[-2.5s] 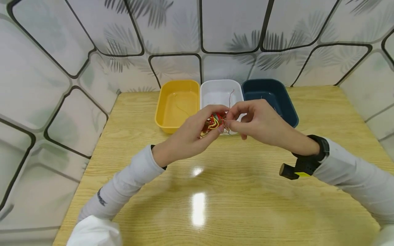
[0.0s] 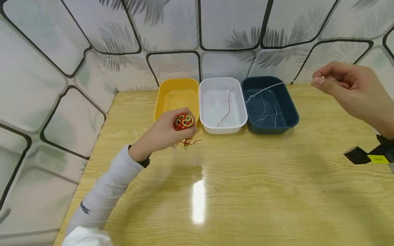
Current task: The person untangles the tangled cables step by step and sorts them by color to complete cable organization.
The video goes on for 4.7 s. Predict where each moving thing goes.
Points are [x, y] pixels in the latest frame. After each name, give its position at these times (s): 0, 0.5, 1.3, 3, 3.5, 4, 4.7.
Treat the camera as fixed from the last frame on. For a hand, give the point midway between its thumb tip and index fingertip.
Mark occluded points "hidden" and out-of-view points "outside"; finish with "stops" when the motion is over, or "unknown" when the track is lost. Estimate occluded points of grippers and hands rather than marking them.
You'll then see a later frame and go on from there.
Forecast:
tangled bundle of colored cables: [184, 124] [197, 125] [200, 126] hidden [193, 129] [195, 140] [180, 130]
thin white cable: [276, 85] [279, 83] [259, 98] [255, 96] stops
thin yellow cable: hidden hidden hidden [233, 131] [248, 124] [224, 145] [213, 132]
left hand: [198, 128] [211, 129] [213, 130] unknown
right hand: [309, 82] [298, 85] [266, 99] [257, 126] [253, 122] [236, 148] [235, 132]

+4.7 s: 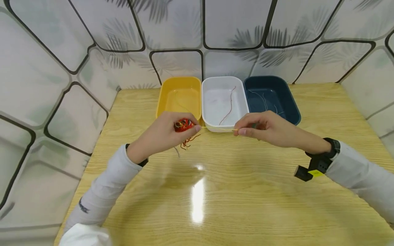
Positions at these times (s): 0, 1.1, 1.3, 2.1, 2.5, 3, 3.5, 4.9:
tangled bundle of colored cables: [185, 127] [193, 142] [192, 135] [213, 130] [218, 134] [217, 132] [217, 138] [200, 136]
thin yellow cable: [219, 128] [180, 110] [179, 106] stops
left hand: [201, 127] [207, 148] [206, 141] [223, 133] [229, 139] [230, 132] [227, 144] [213, 142]
right hand: [238, 130] [181, 112] [186, 111] [220, 130] [227, 132] [224, 134] [228, 140] [264, 118]

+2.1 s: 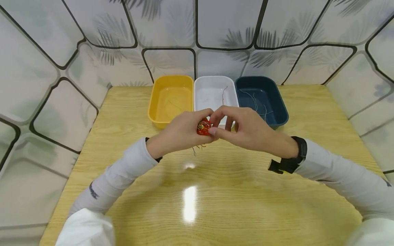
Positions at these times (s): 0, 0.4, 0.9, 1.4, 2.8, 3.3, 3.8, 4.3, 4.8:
tangled bundle of colored cables: [204, 128] [209, 132] [209, 130] [209, 136] [192, 134] [188, 130] [196, 135] [195, 135] [203, 123]
thin white cable: hidden hidden hidden hidden [240, 125] [268, 103] [260, 98] [256, 97] hidden
left hand: [215, 131] [220, 136] [221, 130] [219, 141] [205, 140] [202, 136] [207, 142] [207, 143] [216, 124]
right hand: [212, 128] [218, 129] [215, 132] [219, 138] [254, 116] [282, 90] [268, 83] [261, 85] [239, 100]

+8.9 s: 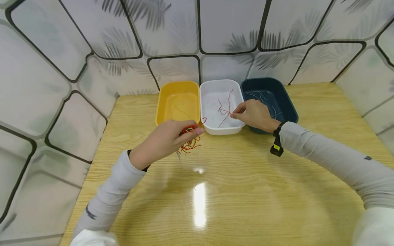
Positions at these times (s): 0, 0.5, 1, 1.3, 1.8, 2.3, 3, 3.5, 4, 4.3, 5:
tangled bundle of colored cables: [189, 135] [192, 136] [201, 139] [203, 138] [197, 136] [196, 136] [189, 135] [188, 134] [176, 132] [180, 134] [179, 137]
thin red cable: hidden hidden [216, 133] [222, 134] [227, 123] [243, 118] [252, 119] [255, 115] [315, 77] [284, 74] [220, 108]
left hand: [198, 137] [202, 135] [210, 139] [212, 141] [209, 140] [210, 139] [201, 139] [199, 138] [189, 134] [192, 137] [192, 139]
right hand: [233, 116] [226, 114] [218, 130] [223, 131] [247, 121] [272, 111] [291, 103] [301, 97] [337, 76] [317, 70] [237, 112]

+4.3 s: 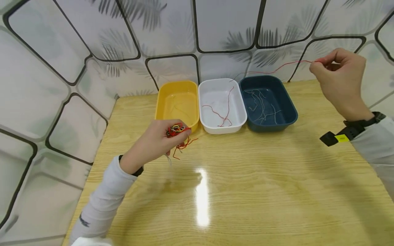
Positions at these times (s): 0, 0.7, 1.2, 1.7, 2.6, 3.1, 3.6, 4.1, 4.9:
tangled bundle of colored cables: [177, 133] [177, 136] [181, 136] [185, 136] [197, 135] [197, 137] [194, 137] [189, 134] [180, 132]
thin red cable: [277, 69] [216, 107] [219, 111] [218, 115] stops
thin red cable: hidden hidden hidden hidden [208, 135] [214, 134] [220, 129] [230, 116] [258, 86]
left hand: [189, 135] [189, 138] [194, 138] [197, 138] [211, 140] [211, 142] [209, 140] [201, 137] [194, 135]
right hand: [314, 65] [236, 111] [234, 118] [234, 117] [211, 137] [222, 134] [233, 130] [248, 119] [282, 88]

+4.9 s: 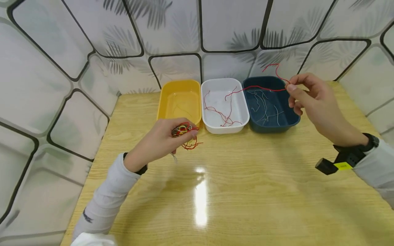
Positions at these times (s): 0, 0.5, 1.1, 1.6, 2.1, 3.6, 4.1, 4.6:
tangled bundle of colored cables: [183, 132] [182, 132] [184, 131] [186, 129] [190, 129] [205, 131] [204, 132] [202, 133]
thin red cable: [263, 87] [246, 85] [234, 107] [233, 113] [228, 113] stops
thin red cable: hidden hidden hidden hidden hidden [222, 127] [224, 126] [233, 126]
left hand: [198, 135] [196, 135] [198, 132] [201, 129] [205, 130] [219, 136] [217, 134] [214, 136]
right hand: [287, 89] [257, 87] [243, 109] [238, 115] [250, 104] [228, 127] [235, 125] [252, 117]

